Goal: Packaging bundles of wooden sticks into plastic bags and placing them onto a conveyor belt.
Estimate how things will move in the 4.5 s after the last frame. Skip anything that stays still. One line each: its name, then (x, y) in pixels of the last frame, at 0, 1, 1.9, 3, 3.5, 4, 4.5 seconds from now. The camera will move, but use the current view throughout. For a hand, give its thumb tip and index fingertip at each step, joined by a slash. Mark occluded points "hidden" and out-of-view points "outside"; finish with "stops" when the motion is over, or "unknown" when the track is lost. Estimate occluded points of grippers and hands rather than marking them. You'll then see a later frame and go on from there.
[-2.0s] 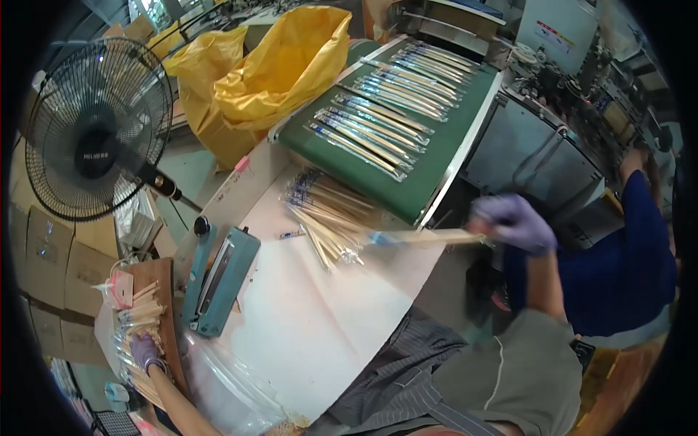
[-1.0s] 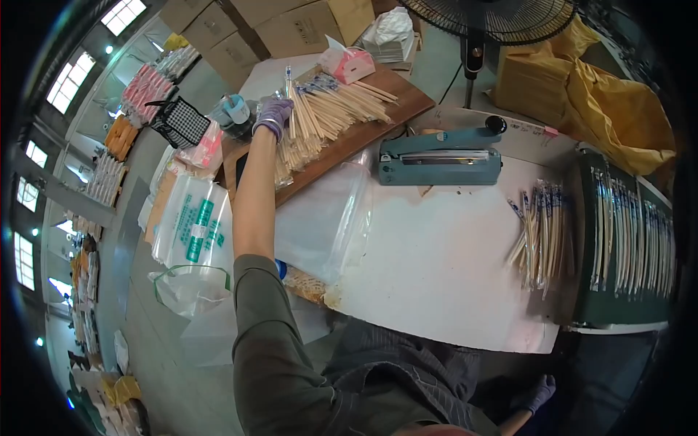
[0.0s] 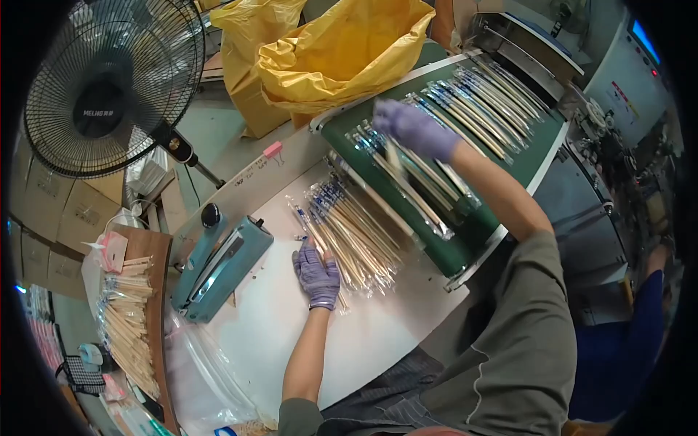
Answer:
bundle of wrapped chopsticks: (352, 234) (338, 242) (298, 370) (349, 414) (350, 411) (355, 417) (314, 361)
small clear plastic bag: hidden hidden hidden (215, 375) (245, 371) (245, 382) (301, 347)
left hand: (329, 253)/(313, 237) (324, 236)/(287, 244) (312, 417)/(245, 347) (244, 394)/(244, 391) (270, 410)/(257, 401) (299, 421)/(282, 412) (334, 407)/(330, 388)
right hand: (391, 128)/(384, 126) (332, 191)/(353, 172) (325, 421)/(281, 331) (286, 393)/(292, 396) (291, 394)/(293, 392) (279, 402)/(268, 387) (343, 395)/(338, 373)

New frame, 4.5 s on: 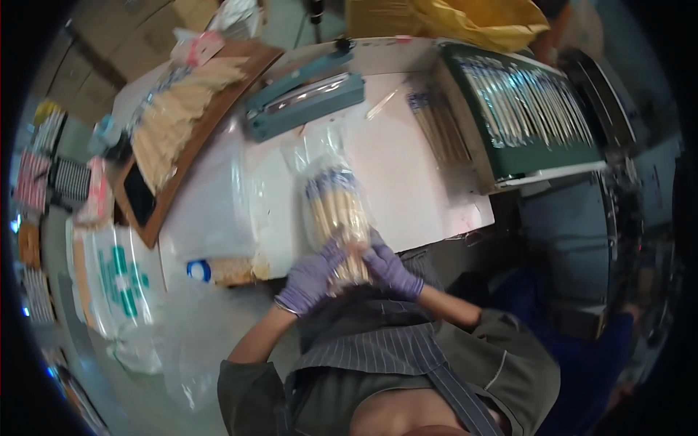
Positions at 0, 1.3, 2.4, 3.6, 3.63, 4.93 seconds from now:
bundle of wrapped chopsticks: (339, 223) (318, 189) (318, 189) (347, 244) (355, 244) (319, 181)
small clear plastic bag: (333, 205) (317, 184) (317, 184) (352, 257) (359, 257) (323, 178)
bundle of wrapped chopsticks: (440, 129) (410, 140) (392, 272) (358, 275) (364, 272) (321, 179)
left hand: (338, 276)/(346, 251) (409, 126)/(372, 123) (393, 256)/(397, 232) (332, 297)/(333, 291) (333, 301)/(334, 295) (334, 192)/(303, 142)
right hand: (361, 258)/(360, 240) (426, 102)/(437, 110) (378, 226)/(369, 209) (407, 300)/(407, 300) (410, 313)/(411, 313) (330, 155)/(341, 149)

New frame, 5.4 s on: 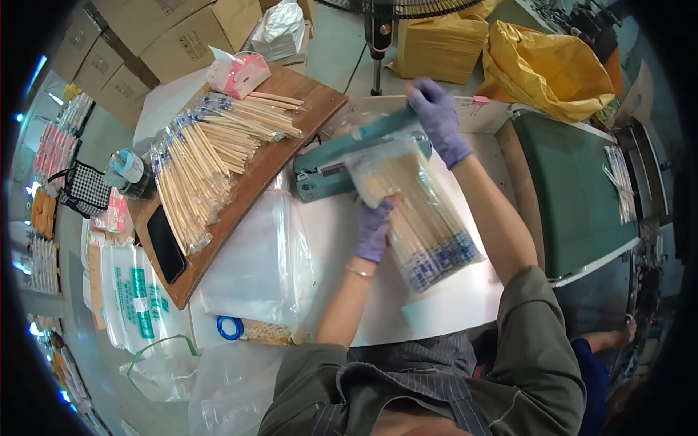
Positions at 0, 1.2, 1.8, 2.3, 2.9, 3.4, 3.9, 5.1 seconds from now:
bundle of wrapped chopsticks: (417, 218) (255, 297) (274, 368) (262, 381) (257, 389) stops
small clear plastic bag: (412, 211) (246, 288) (274, 368) (260, 381) (257, 389) stops
bundle of wrapped chopsticks: (425, 218) (256, 305) (276, 370) (262, 383) (258, 392) stops
teal heat sealer: (360, 153) (360, 167) stops
large translucent plastic bag: (231, 387) (232, 404) (262, 366) (256, 385) (265, 381) stops
green plastic strap: (156, 343) (156, 343) (156, 343) (156, 343) (133, 367) (265, 313) (261, 337) (226, 249)
left hand: (399, 198)/(392, 187) (220, 382)/(208, 372) (246, 415)/(215, 396) (223, 430)/(198, 413) (129, 357)/(131, 357) (230, 387)/(221, 374) (128, 368)/(121, 362) (191, 288)/(211, 275)
right hand: (406, 90)/(407, 92) (314, 284)/(303, 237) (293, 357)/(268, 349) (287, 362)/(285, 357) (264, 392)/(235, 374) (266, 376)/(240, 355) (345, 240)/(323, 204) (234, 275)/(222, 278)

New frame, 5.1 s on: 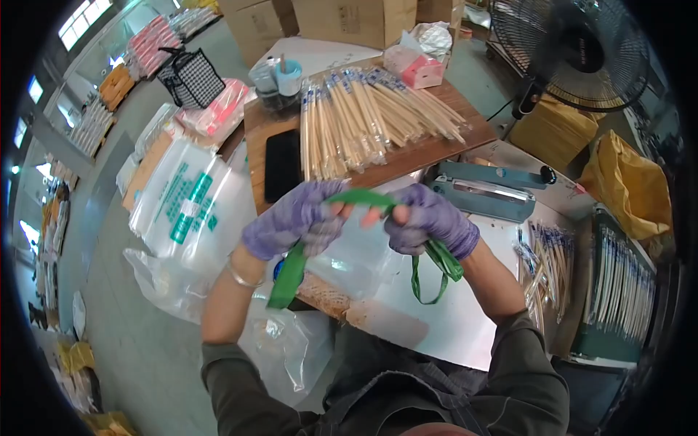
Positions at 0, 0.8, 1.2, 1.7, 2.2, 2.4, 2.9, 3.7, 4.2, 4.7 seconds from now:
green plastic strap: (365, 198) (440, 221) (426, 242) (455, 236) (311, 232) (158, 188) (294, 146) hidden hidden hidden
bundle of wrapped chopsticks: (548, 270) (548, 270) (548, 270) (548, 270) (548, 270) (548, 270) (548, 270) (524, 256) (522, 278) (522, 256)
left hand: (342, 210)/(356, 210) (403, 226)/(412, 209) (421, 247)/(426, 229) (359, 240)/(355, 223) (336, 225)/(326, 209) (162, 167)/(175, 164) (248, 143)/(248, 143) (520, 254)/(506, 236) (524, 263)/(524, 248) (470, 275)/(487, 247)
right hand: (401, 217)/(375, 217) (439, 252)/(432, 173) (423, 268)/(412, 206) (487, 265)/(473, 255) (370, 277)/(367, 243) (409, 278)/(405, 251) (480, 306)/(482, 291) (552, 245)/(555, 251) (533, 253)/(522, 244) (527, 305)/(559, 241)

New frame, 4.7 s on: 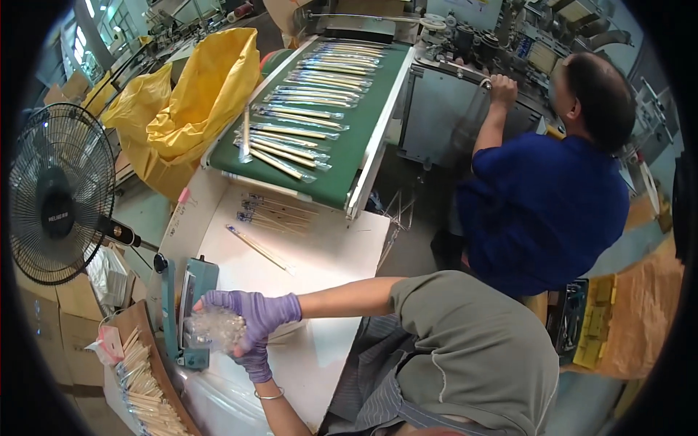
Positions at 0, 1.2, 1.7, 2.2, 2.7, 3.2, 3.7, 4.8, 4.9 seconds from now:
bundle of wrapped chopsticks: (218, 329) (351, 397) (349, 395) (358, 393) (343, 381) (296, 364) stops
small clear plastic bag: hidden (238, 423) (241, 420) (259, 415) (295, 380) (284, 362) stops
bundle of wrapped chopsticks: (273, 216) (273, 216) (273, 216) (273, 216) (273, 216) (273, 216) (281, 228) (245, 260) (244, 266)
left hand: (266, 334)/(234, 324) (251, 429)/(248, 431) (263, 427)/(267, 423) (313, 402)/(277, 397) (389, 391)/(376, 377) (218, 243)/(216, 238) (247, 244)/(234, 226) (273, 278)/(213, 264) (274, 289)/(205, 264)
right hand: (247, 357)/(195, 297) (293, 383)/(301, 382) (290, 390)/(298, 389) (295, 386)/(306, 388) (369, 370)/(347, 344) (271, 125)/(272, 107) (350, 67)/(348, 62) (246, 283)/(232, 260) (251, 301)/(219, 254)

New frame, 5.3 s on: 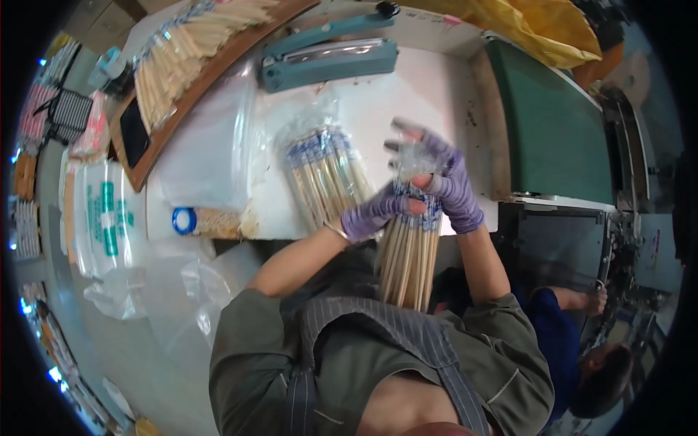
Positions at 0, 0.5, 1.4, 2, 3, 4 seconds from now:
bundle of wrapped chopsticks: (328, 178) (330, 188) (361, 195) (340, 208) (338, 152) (335, 150)
small clear plastic bag: (324, 163) (322, 181) (357, 204) (338, 226) (335, 149) (332, 150)
bundle of wrapped chopsticks: (411, 242) (393, 264) (373, 268) (345, 243) (342, 159) (339, 156)
wrapped chopstick pair: hidden hidden hidden (403, 293) (370, 201) (352, 147)
wrapped chopstick pair: hidden hidden hidden hidden (408, 281) (362, 238)
left hand: (422, 205)/(437, 186) (341, 223)/(335, 209) (383, 274)/(377, 269) (331, 268)/(323, 265) (349, 174)/(343, 168) (343, 214)/(340, 206)
right hand: (418, 179)/(416, 138) (410, 195)/(394, 195) (383, 263)/(405, 249) (370, 258)/(379, 258) (379, 249)/(383, 251) (375, 177)/(376, 184)

